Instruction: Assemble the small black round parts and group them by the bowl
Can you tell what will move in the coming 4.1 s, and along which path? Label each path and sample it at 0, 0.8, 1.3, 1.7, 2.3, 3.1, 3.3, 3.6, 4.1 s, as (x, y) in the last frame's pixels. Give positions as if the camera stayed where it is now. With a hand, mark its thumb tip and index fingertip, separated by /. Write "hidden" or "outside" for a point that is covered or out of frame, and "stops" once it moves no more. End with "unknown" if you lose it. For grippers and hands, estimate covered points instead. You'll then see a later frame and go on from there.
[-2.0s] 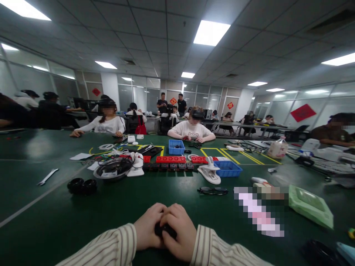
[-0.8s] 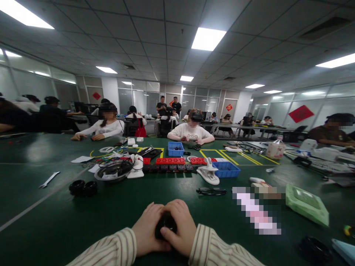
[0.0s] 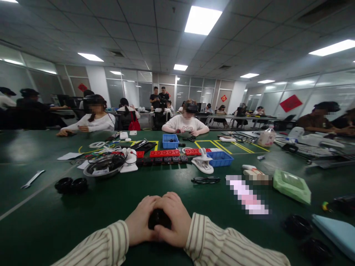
small black round part: (159, 219) (158, 225) (159, 217) (155, 224) (158, 223) (158, 222) (158, 225) (160, 217) (158, 227)
left hand: (161, 236)/(165, 205) (157, 233)/(168, 210) (162, 230)/(163, 211) (157, 230)/(167, 210) (158, 230)/(163, 216) (159, 232)/(164, 217) (157, 232)/(165, 216) (164, 237)/(164, 210) (158, 233)/(167, 214)
right hand: (155, 230)/(153, 212) (157, 233)/(150, 225) (149, 227)/(159, 208) (158, 230)/(149, 224) (155, 228)/(155, 217) (156, 227)/(156, 217) (157, 233)/(152, 222) (150, 228)/(158, 209) (158, 233)/(150, 230)

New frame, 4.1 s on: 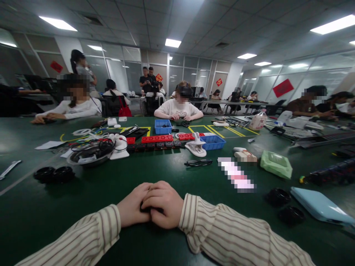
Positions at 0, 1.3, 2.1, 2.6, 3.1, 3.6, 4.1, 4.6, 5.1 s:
small black round part: (151, 208) (152, 205) (152, 204) (153, 200) (150, 207) (152, 201) (152, 203) (151, 207) (154, 199)
left hand: (152, 213)/(160, 195) (152, 212)/(157, 202) (153, 213)/(158, 200) (157, 218)/(159, 191) (151, 213)/(159, 199) (155, 216)/(158, 197) (155, 220)/(159, 189) (151, 214)/(158, 203) (158, 224)/(159, 190)
right hand: (151, 213)/(143, 211) (150, 211)/(146, 204) (152, 208)/(145, 204) (142, 213)/(149, 191) (153, 213)/(144, 210) (145, 210)/(148, 197) (145, 213)/(147, 192) (151, 211)/(147, 208) (147, 200)/(153, 186)

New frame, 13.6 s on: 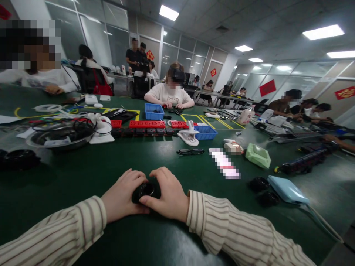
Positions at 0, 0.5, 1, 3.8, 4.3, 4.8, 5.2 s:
small black round part: (146, 193) (146, 194) (145, 198) (146, 191) (146, 192) (138, 194) (138, 196)
right hand: (140, 197)/(149, 177) (140, 204)/(140, 180) (142, 209)/(133, 195) unknown

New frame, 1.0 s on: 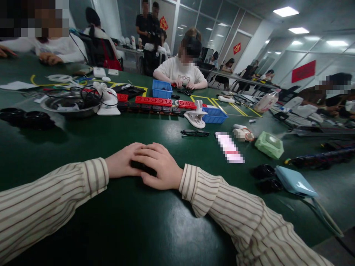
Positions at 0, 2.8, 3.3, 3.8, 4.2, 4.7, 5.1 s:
small black round part: (144, 166) (146, 161) (146, 162) (137, 161) (138, 163) (145, 161) (145, 164)

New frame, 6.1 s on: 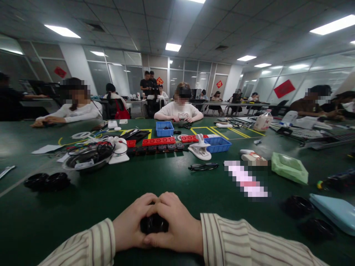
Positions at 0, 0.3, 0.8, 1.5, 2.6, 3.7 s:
small black round part: (154, 223) (155, 226) (155, 222) (154, 225) (152, 231) (157, 223)
left hand: (158, 243)/(164, 219) (159, 244)/(168, 211) (154, 236)/(160, 220) (155, 242)/(160, 223) (156, 240)/(167, 218) (160, 243)/(166, 214)
right hand: (143, 248)/(148, 220) (151, 244)/(143, 220) (149, 235)/(152, 218) (147, 240)/(150, 223) (153, 242)/(144, 232) unknown

